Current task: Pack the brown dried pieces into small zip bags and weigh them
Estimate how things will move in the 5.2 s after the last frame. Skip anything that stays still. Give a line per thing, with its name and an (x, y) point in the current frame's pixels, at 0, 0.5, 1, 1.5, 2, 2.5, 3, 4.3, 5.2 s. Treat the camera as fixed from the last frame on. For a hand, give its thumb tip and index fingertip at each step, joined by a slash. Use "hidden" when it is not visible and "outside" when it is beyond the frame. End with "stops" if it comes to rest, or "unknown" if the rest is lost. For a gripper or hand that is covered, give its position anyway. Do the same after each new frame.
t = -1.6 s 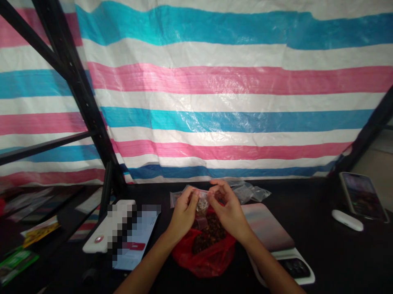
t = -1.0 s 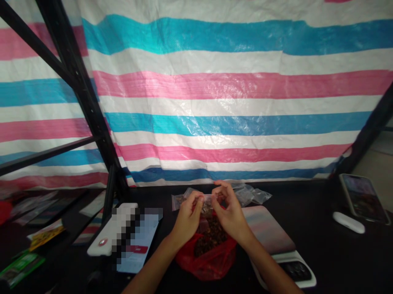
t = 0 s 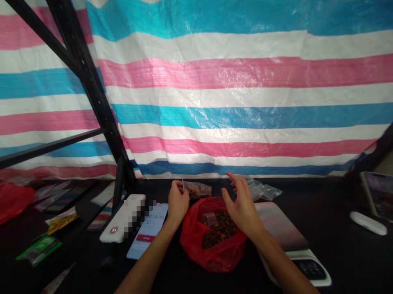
small clear zip bag of brown pieces: (192, 189) (200, 191) stops
small clear zip bag: hidden (243, 183) (233, 181) (207, 188) (197, 189) (216, 213) (214, 223) (210, 216) (209, 204)
small clear plastic scoop cup: (209, 219) (209, 219) (209, 219) (209, 219) (215, 214) (229, 211) (232, 216) (227, 219) (219, 201)
red plastic bag of brown dried pieces: (214, 234) (214, 234) (214, 234) (214, 234) (214, 234) (214, 234) (226, 222) (222, 227) (218, 229)
left hand: (187, 186)/(184, 183) (192, 187)/(197, 186) (213, 194)/(214, 183) (207, 188)/(206, 178) (199, 189)/(200, 179) (226, 222)/(223, 218) (212, 229)/(216, 228) (210, 232)/(214, 220) (218, 207)/(216, 203)
right hand: (225, 188)/(226, 172) (245, 185)/(239, 184) (233, 186)/(226, 182) (221, 193)/(211, 184) (221, 213)/(209, 213) (236, 208)/(223, 203) (243, 222)/(227, 221) (227, 228)/(213, 225) (218, 204)/(210, 194)

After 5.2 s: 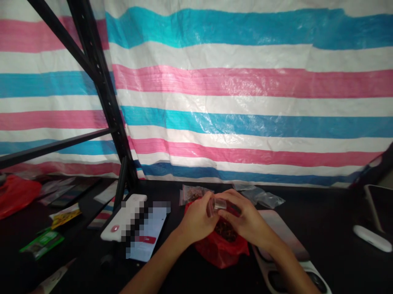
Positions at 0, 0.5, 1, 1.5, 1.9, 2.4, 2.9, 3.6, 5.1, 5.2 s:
small clear zip bag: (211, 207) (212, 209) (198, 196) (198, 199) (197, 193) (195, 199) (196, 195) (206, 203) (196, 212) (197, 213)
small clear plastic scoop cup: (220, 205) (217, 206) (217, 216) (219, 217) (220, 216) (215, 225) (215, 219) (212, 201) (225, 217) (224, 215)
red plastic bag of brown dried pieces: (220, 234) (220, 234) (220, 234) (217, 232) (222, 228) (219, 238) (220, 236) (219, 242) (228, 226) (228, 227)
left hand: (219, 212)/(217, 207) (220, 213)/(218, 208) (202, 198)/(198, 197) (201, 206)/(202, 203) (204, 199)/(205, 195) (202, 202)/(203, 201) (204, 195)/(204, 193) (216, 204)/(216, 200) (200, 218)/(201, 210) (200, 219)/(201, 212)
right hand: (219, 209)/(212, 198) (217, 210)/(212, 202) (221, 219)/(218, 213) (225, 221)/(215, 216) (230, 223)/(216, 217) (220, 231)/(208, 225) (218, 222)/(207, 215) (220, 203)/(208, 193) (231, 223)/(219, 218) (230, 222)/(218, 217)

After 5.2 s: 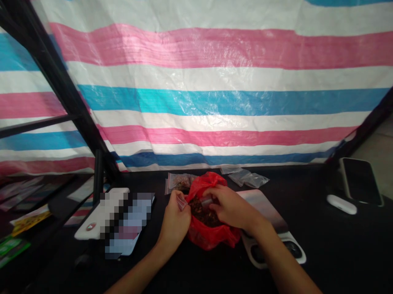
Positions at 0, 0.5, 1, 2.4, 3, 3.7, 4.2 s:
small clear zip bag: (181, 202) (176, 203) (185, 207) (182, 208) (177, 206) (172, 204) (181, 207)
small clear plastic scoop cup: (208, 201) (202, 205) (192, 200) (197, 198) (205, 208) (202, 215) (195, 197)
red plastic bag of brown dried pieces: (211, 212) (203, 215) (203, 220) (203, 220) (203, 220) (204, 224) (202, 226)
left hand: (185, 207)/(185, 200) (183, 202)/(181, 199) (194, 205)/(193, 197) (191, 204)/(188, 203) (180, 204)/(178, 201) (181, 206)/(177, 204) (189, 201)/(184, 196)
right hand: (214, 206)/(202, 204) (204, 212)/(193, 205) (197, 201)/(181, 195) (200, 201)/(189, 192) (209, 209)/(194, 207) (206, 223)/(194, 219) (197, 202)/(187, 194)

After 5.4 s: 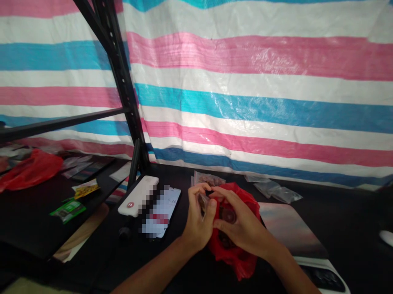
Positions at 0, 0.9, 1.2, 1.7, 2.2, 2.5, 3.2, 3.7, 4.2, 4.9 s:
small clear zip bag: (203, 205) (298, 223) (292, 226) (292, 226) (292, 226) (292, 224) (252, 230) (251, 228) (284, 217) (295, 229)
left hand: (210, 198)/(207, 193) (214, 200)/(213, 191) (219, 208)/(219, 199) (208, 202)/(211, 202) (208, 204)/(208, 206) (208, 203)/(208, 207) stops
right hand: (213, 220)/(212, 190) (287, 224)/(282, 209) (321, 222)/(317, 203) (334, 225)/(321, 222) (333, 226)/(321, 223) (301, 228)/(298, 212) (248, 234)/(240, 222) (245, 229)/(237, 216) (275, 219)/(274, 203) (335, 229)/(332, 222)

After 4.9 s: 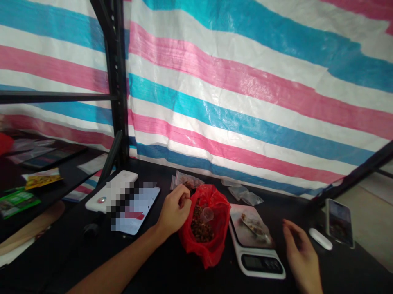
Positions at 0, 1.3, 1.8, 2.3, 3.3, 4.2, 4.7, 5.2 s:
small clear zip bag: (255, 227) (255, 221) (218, 224) (225, 224) (253, 223) (253, 223) (238, 218) (217, 212)
right hand: (282, 225)/(281, 221) (247, 219)/(245, 208) (213, 226)/(206, 210) (218, 226)/(211, 209) (282, 206)/(269, 204) (264, 211)/(254, 206) (230, 219)/(228, 208) (213, 215)/(206, 194)

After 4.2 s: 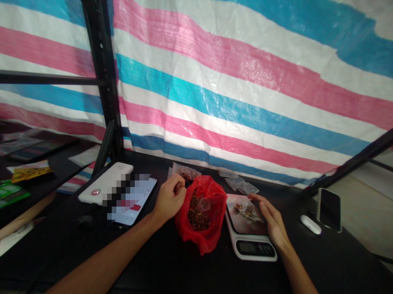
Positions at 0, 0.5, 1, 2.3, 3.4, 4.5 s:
small clear zip bag: (248, 212) (234, 208) (214, 203) (247, 215) (246, 211) (190, 191)
left hand: (181, 189)/(181, 193) (181, 189)/(181, 193) (180, 189)/(179, 192) (179, 188)/(179, 192) (180, 188)/(180, 191) (188, 182)/(196, 184)
right hand: (260, 201)/(250, 197) (227, 209)/(225, 199) (210, 206)/(203, 186) (272, 194)/(265, 199) (245, 213)/(244, 198) (201, 181)/(199, 181)

